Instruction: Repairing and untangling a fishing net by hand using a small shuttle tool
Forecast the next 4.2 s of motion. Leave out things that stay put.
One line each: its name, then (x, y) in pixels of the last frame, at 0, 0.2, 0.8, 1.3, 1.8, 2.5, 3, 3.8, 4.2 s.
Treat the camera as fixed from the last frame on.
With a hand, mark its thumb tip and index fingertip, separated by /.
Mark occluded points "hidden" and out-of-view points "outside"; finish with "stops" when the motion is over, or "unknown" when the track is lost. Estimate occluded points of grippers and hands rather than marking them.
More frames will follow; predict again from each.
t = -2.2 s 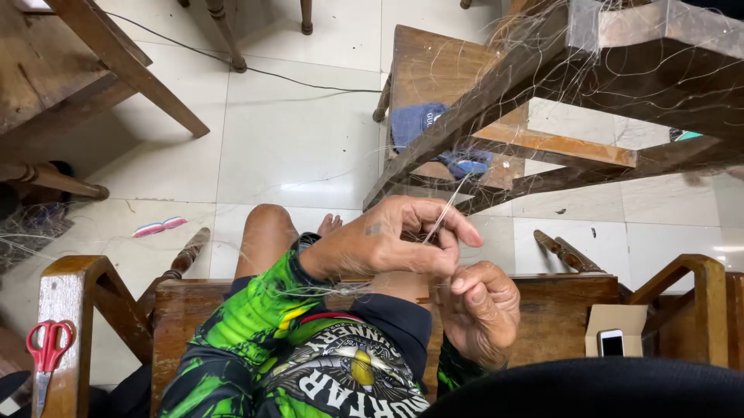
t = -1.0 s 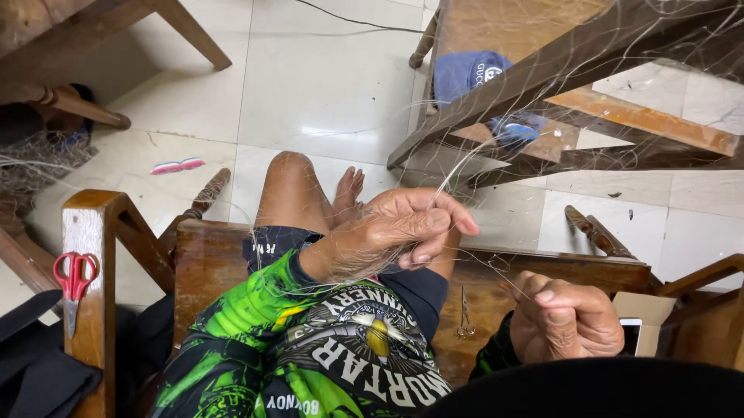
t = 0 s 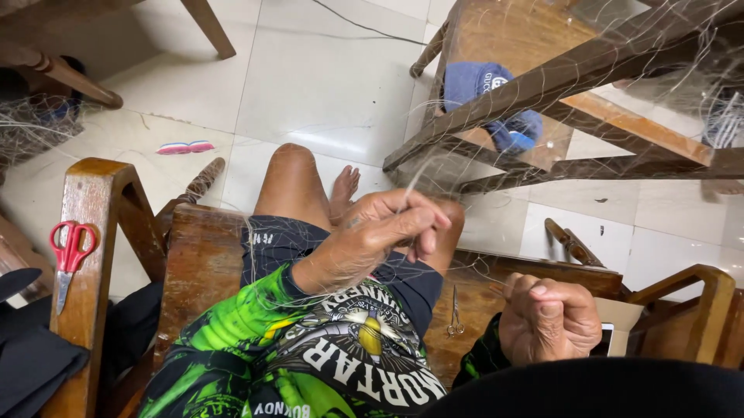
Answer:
clear nylon fishing net: (488, 134) (485, 136) (519, 155) (565, 123) (642, 55) outside (626, 56) (579, 107) (561, 128)
small orange netting shuttle: hidden (504, 295) hidden hidden (554, 255) outside (644, 156) (544, 236) (526, 269)
left hand: (429, 217)/(446, 228) (421, 205)/(438, 220) (433, 265)/(430, 284) (530, 187)/(600, 101) outside outside outside (457, 120)/(489, 109) (466, 239)/(496, 156)
right hand: (551, 308)/(539, 293) (560, 314)/(554, 301) (438, 278)/(434, 268) (501, 303)/(494, 303) (582, 285)/(575, 285) outside outside/(728, 103) (650, 200)/(635, 192) (622, 247)/(608, 239)

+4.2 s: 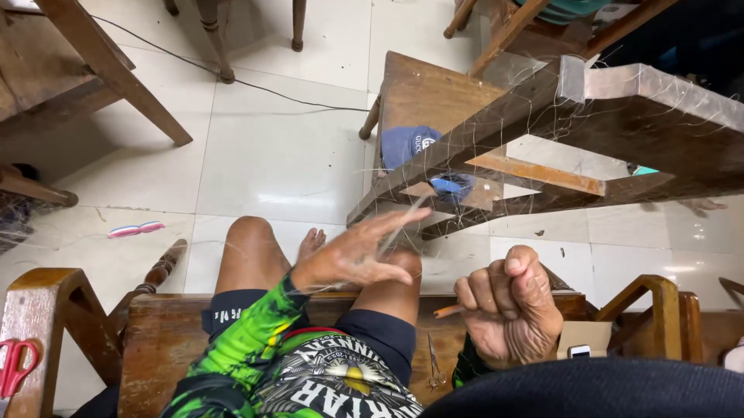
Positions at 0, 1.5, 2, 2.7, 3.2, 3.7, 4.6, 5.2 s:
clear nylon fishing net: (459, 180) (445, 182) (460, 179) (468, 177) (468, 175) (471, 185) (446, 193) (445, 204)
small orange netting shuttle: (450, 310) hidden hidden hidden hidden hidden (512, 358) hidden
left hand: (408, 286)/(414, 208) (345, 166)/(351, 135) (390, 183)/(394, 201) (453, 250)/(461, 248) (479, 257)/(485, 260) (397, 204)/(409, 208) (370, 253)/(406, 264) (313, 338)/(352, 360)
right hand: (523, 277)/(510, 272) (505, 372)/(499, 335) (523, 388)/(518, 353) (539, 349)/(542, 384) (521, 373)/(520, 392) (556, 375)/(558, 375) outside (431, 317)/(404, 289)

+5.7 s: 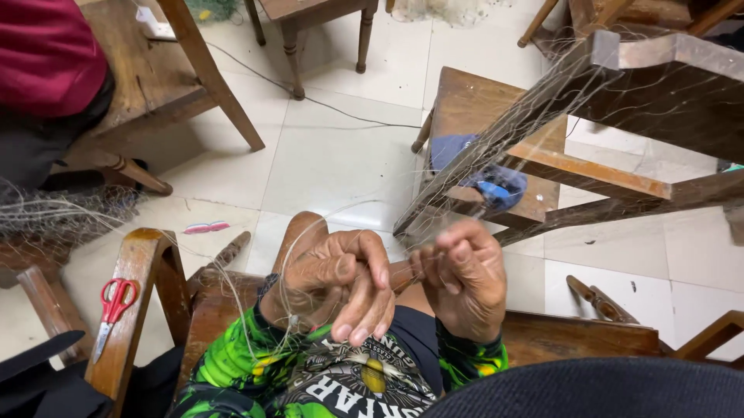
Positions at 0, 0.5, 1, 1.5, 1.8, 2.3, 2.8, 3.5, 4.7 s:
clear nylon fishing net: (482, 163) (463, 163) (457, 165) (449, 162) (456, 164) (454, 156) (451, 168) (443, 189) (442, 190)
small orange netting shuttle: hidden hidden hidden hidden hidden (422, 282) (454, 283) hidden hidden
left hand: (354, 269)/(383, 286) (359, 260)/(386, 279) (359, 251)/(382, 253) (367, 241)/(375, 244) (373, 226)/(376, 227) (366, 222)/(370, 225) (399, 251)/(400, 251) (430, 273)/(454, 252) (434, 261)/(441, 263)
right hand: (458, 248)/(442, 245) (470, 260)/(426, 226) (468, 253)/(456, 255) (449, 265)/(445, 266) (446, 272)/(443, 274) (467, 289)/(461, 289) (501, 298)/(497, 305) (509, 299)/(510, 301) (470, 310)/(469, 300)

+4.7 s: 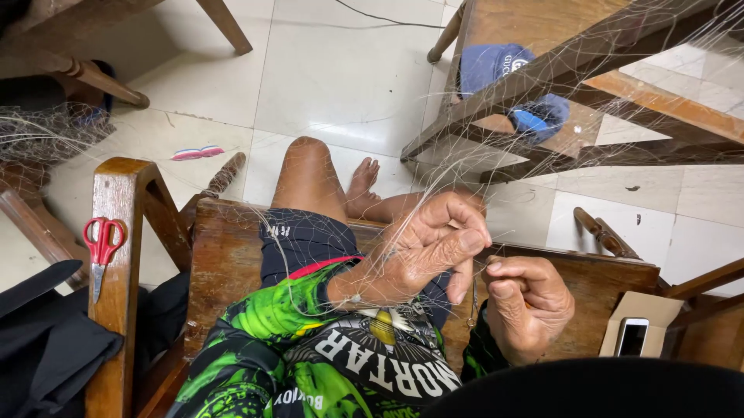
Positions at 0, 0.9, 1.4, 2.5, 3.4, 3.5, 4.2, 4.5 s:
clear nylon fishing net: (488, 139) (488, 139) (525, 172) (530, 148) (524, 150) (522, 150) (515, 143) (516, 139)
left hand: (475, 241)/(482, 240) (467, 221)/(472, 229) (387, 297)/(397, 287) (513, 296)/(562, 203) (532, 301)/(533, 294) (533, 295)/(534, 290) (525, 292)/(524, 292) (517, 272)/(521, 273)
right hand: (501, 283)/(500, 268) (506, 290)/(502, 283) (529, 316)/(519, 309) (542, 320)/(530, 315) (531, 315)/(520, 309) (529, 314)/(520, 307) (596, 313)/(583, 297) (552, 325)/(549, 305)

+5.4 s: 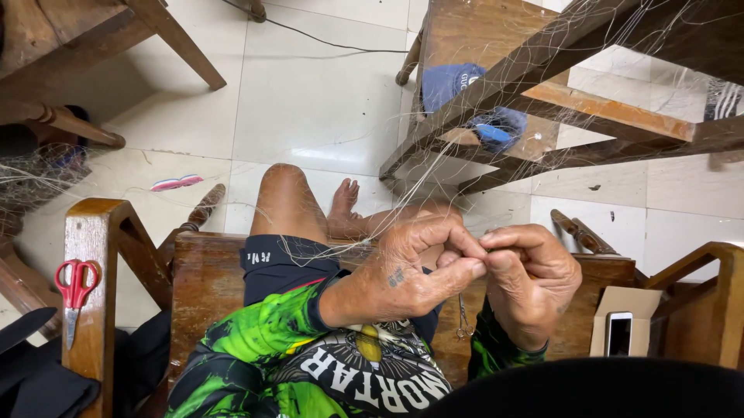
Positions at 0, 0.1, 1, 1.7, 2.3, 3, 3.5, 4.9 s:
clear nylon fishing net: (459, 145) (458, 145) (456, 144) (450, 146) (448, 152) (431, 150) (435, 142) (468, 129)
left hand: (481, 262)/(480, 264) (483, 260)/(475, 268) (484, 264)/(478, 273) (475, 260)/(479, 264) (464, 249)/(471, 255) (431, 224)/(439, 230) (428, 213)/(431, 225) (428, 216)/(436, 225)
right hand: (497, 254)/(493, 241) (498, 249)/(498, 245) (533, 250)/(522, 250) (548, 252)/(537, 248) (499, 296)/(497, 281) (493, 285)/(493, 271) (491, 281)/(492, 272) (504, 225)/(494, 220)

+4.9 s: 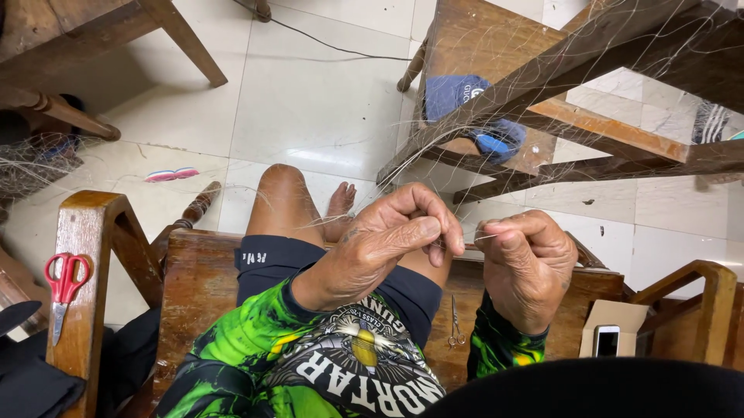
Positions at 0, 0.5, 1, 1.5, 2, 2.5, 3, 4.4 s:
clear nylon fishing net: (477, 139) (481, 137) (472, 132) (465, 132) (445, 148) (445, 150) (452, 139) (472, 132)
small orange netting shuttle: hidden (470, 247) (479, 245) (490, 242) (467, 249) (448, 252) hidden (494, 245)
left hand: (436, 223)/(442, 232) (436, 214)/(439, 224) (442, 220)/(448, 229) (415, 203)/(439, 200) (440, 250)/(440, 239) (433, 247)/(435, 239) (472, 241)/(481, 229) (452, 228)/(461, 224)
right hand: (506, 235)/(496, 229) (495, 244)/(489, 239) (523, 239)/(486, 194) (563, 229)/(541, 234) (512, 240)/(506, 248) (461, 261)/(462, 263) (454, 255)/(453, 261) (581, 225)/(562, 220)

